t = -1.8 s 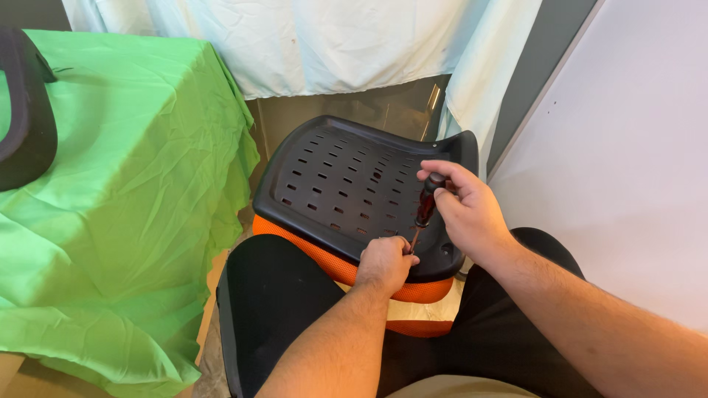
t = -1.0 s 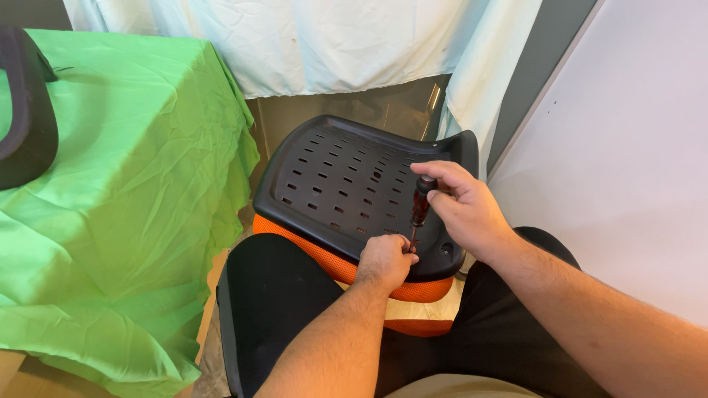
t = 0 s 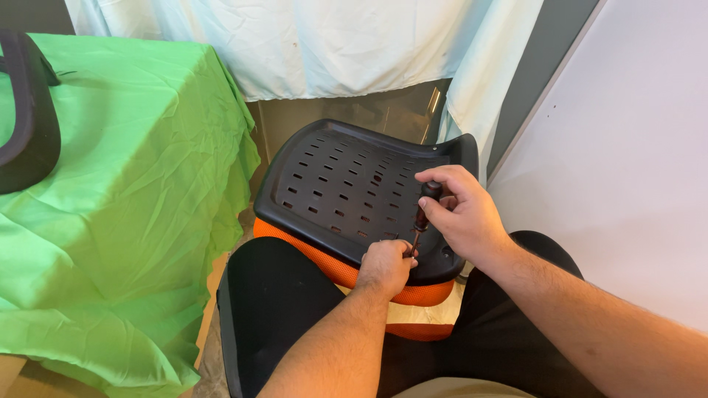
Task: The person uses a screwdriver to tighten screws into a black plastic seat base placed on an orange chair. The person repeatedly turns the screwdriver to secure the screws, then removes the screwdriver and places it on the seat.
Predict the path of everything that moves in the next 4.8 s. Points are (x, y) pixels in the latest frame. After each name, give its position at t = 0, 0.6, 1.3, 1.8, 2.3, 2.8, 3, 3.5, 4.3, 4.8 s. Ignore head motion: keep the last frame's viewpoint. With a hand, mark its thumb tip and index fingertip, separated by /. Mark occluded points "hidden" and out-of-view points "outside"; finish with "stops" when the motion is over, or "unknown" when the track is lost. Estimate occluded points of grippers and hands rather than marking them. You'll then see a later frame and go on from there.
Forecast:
red and black screwdriver: (423, 214) (422, 215) (422, 201) (446, 213) (444, 217) (442, 218) (442, 218) (440, 220) (447, 216) (443, 225)
orange swivel chair: (337, 271) (337, 271) (337, 271) (337, 271) (337, 271) (337, 271) (337, 271) (337, 271) (332, 264) (324, 257)
small metal screw: (413, 254) (409, 256) (399, 245) (399, 242) (397, 240) hidden hidden hidden hidden hidden
left hand: (417, 262)/(413, 259) (419, 262)/(409, 255) (410, 248)/(399, 252) (395, 246)/(395, 241) (385, 252)/(392, 243) (386, 238)/(383, 240) (392, 257)/(386, 245) (381, 246)/(375, 240) (382, 243)/(381, 226) (375, 231)/(372, 225)
right hand: (425, 203)/(419, 181) (426, 202)/(420, 175) (424, 206)/(426, 156) (462, 210)/(469, 196) (458, 214)/(463, 201) (456, 216)/(461, 201) (455, 216)/(461, 201) (450, 220)/(458, 203) (462, 214)/(468, 201) (454, 218)/(459, 206)

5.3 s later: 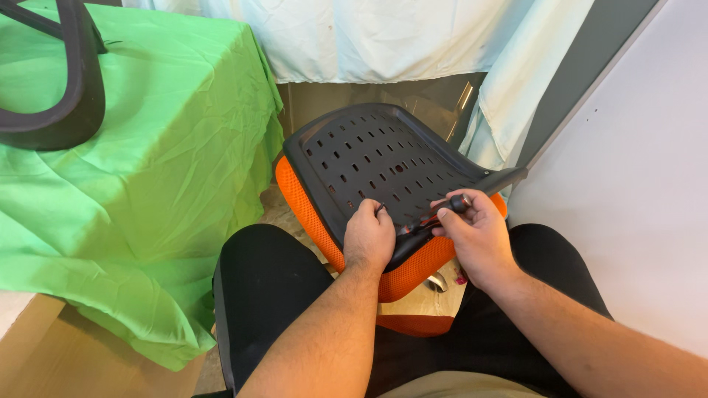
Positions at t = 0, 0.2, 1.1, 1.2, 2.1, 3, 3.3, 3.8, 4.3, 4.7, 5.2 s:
red and black screwdriver: (436, 212) (454, 188) (447, 193) (443, 196) (419, 192) (453, 194) (425, 196) (407, 201) (413, 210) (421, 224) (428, 207)
black perforated plastic seat base: (385, 169) (375, 165) (372, 162) (372, 162) (370, 161) (378, 159) (378, 157) (388, 162) (388, 165) (383, 162) (385, 159)
orange swivel chair: (322, 234) (310, 232) (295, 210) (294, 214) (327, 252) (345, 240) (326, 222) (319, 207) (312, 206) (317, 212) (319, 208)
left hand: (382, 208)/(380, 210) (406, 191)/(404, 189) (433, 219)/(438, 207) (428, 214)/(428, 208) (402, 210)/(401, 198) (424, 226)/(427, 216) (397, 213)/(395, 201) (386, 211)/(383, 202) (381, 213)/(379, 206) (412, 225)/(414, 225) (415, 230)/(414, 226)
right hand: (444, 210)/(448, 199) (473, 182)/(481, 171) (459, 200)/(463, 192) (454, 200)/(458, 191) (435, 193)/(440, 184) (468, 199)/(473, 194) (440, 204)/(444, 196) (419, 209)/(418, 200) (433, 216)/(420, 212) (429, 221)/(421, 228) (438, 214)/(434, 218)

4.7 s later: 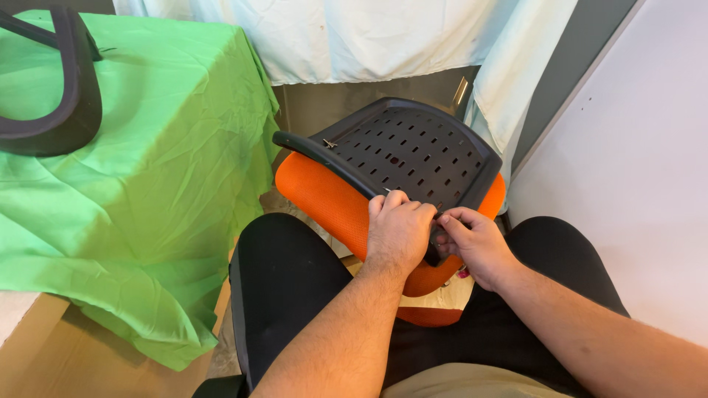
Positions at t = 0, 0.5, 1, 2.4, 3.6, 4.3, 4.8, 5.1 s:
red and black screwdriver: (436, 219) (444, 203) (432, 216) (466, 214) (465, 202) (451, 199) (455, 194) (457, 195)
left hand: (427, 219)/(429, 219) (430, 224)/(430, 220) (420, 221)/(424, 216) (425, 251)/(423, 241) (436, 241)/(425, 242) (434, 242)/(423, 242) (453, 208)/(453, 191) (450, 215)/(445, 202)
right hand: (444, 216)/(436, 223) (453, 210)/(449, 214) (438, 234)/(437, 232) (480, 206)/(474, 204) (471, 186)/(468, 186) (455, 188)/(452, 160) (473, 170)/(457, 161) (471, 170)/(458, 156)

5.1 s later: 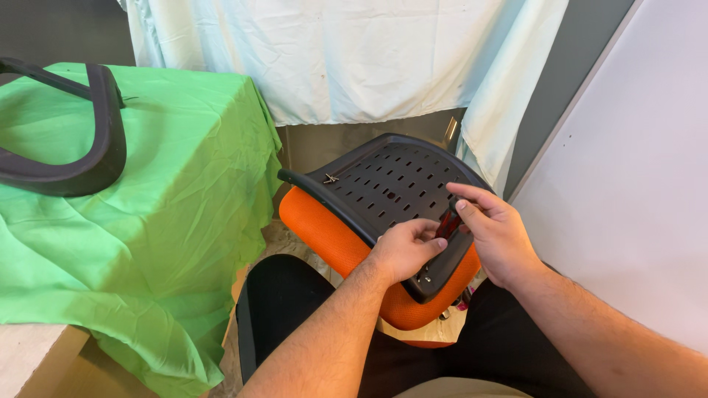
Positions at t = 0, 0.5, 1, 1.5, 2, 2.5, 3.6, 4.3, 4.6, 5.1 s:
left hand: (442, 244)/(438, 231) (442, 247)/(439, 241) (442, 253)/(435, 245) (398, 239)/(362, 240) (406, 237)/(390, 237) (406, 248)/(388, 255) (414, 231)/(426, 232) (437, 242)/(434, 225) (440, 243)/(438, 227) (438, 246)/(429, 237)
right hand: (460, 202)/(447, 188) (464, 205)/(448, 190) (464, 205)/(449, 187) (451, 222)/(448, 192) (450, 227)/(450, 188) (458, 208)/(454, 184) (450, 204)/(443, 183) (451, 208)/(442, 186) (456, 205)/(444, 190) (469, 201)/(455, 181)

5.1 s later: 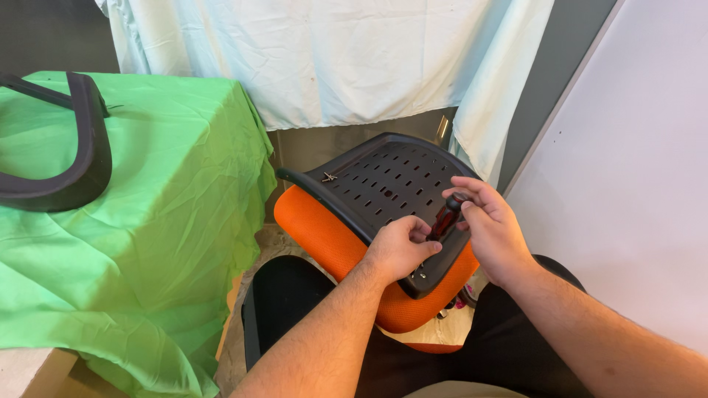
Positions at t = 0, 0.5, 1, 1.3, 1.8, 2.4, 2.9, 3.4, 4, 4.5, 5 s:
left hand: (436, 248)/(427, 239) (443, 252)/(430, 236) (445, 248)/(440, 233) (447, 251)/(437, 237) (441, 243)/(436, 232) (439, 249)/(432, 235) (444, 251)/(436, 233) (423, 286)/(415, 268) (417, 280)/(414, 277) (439, 248)/(445, 230) (440, 246)/(435, 234)
right hand: (467, 203)/(452, 183) (467, 203)/(447, 193) (459, 205)/(450, 195) (461, 204)/(451, 194) (457, 199)/(443, 186) (453, 202)/(439, 190) (456, 200)/(442, 188) (454, 204)/(442, 187) (449, 208)/(438, 197) (462, 201)/(443, 189) (456, 201)/(444, 189)

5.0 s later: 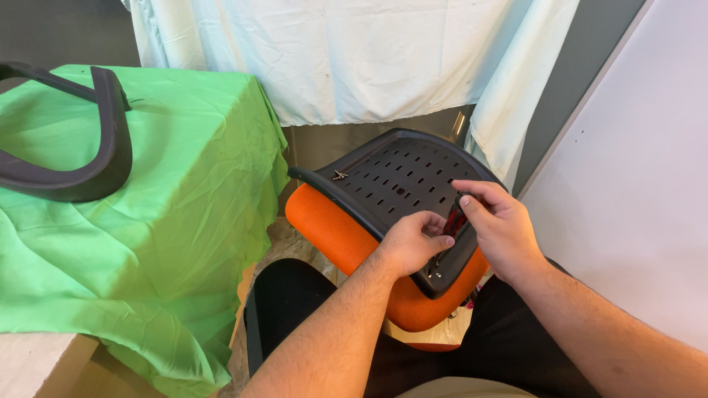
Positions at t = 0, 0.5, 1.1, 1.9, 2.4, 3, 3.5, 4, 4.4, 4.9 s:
right hand: (465, 198)/(454, 185) (467, 197)/(453, 185) (473, 197)/(454, 185) (473, 197)/(459, 188) (472, 199)/(458, 187) (475, 197)/(459, 187) (477, 196)/(464, 184) (480, 196)/(466, 181) (467, 198)/(459, 184) (476, 193)/(462, 180)

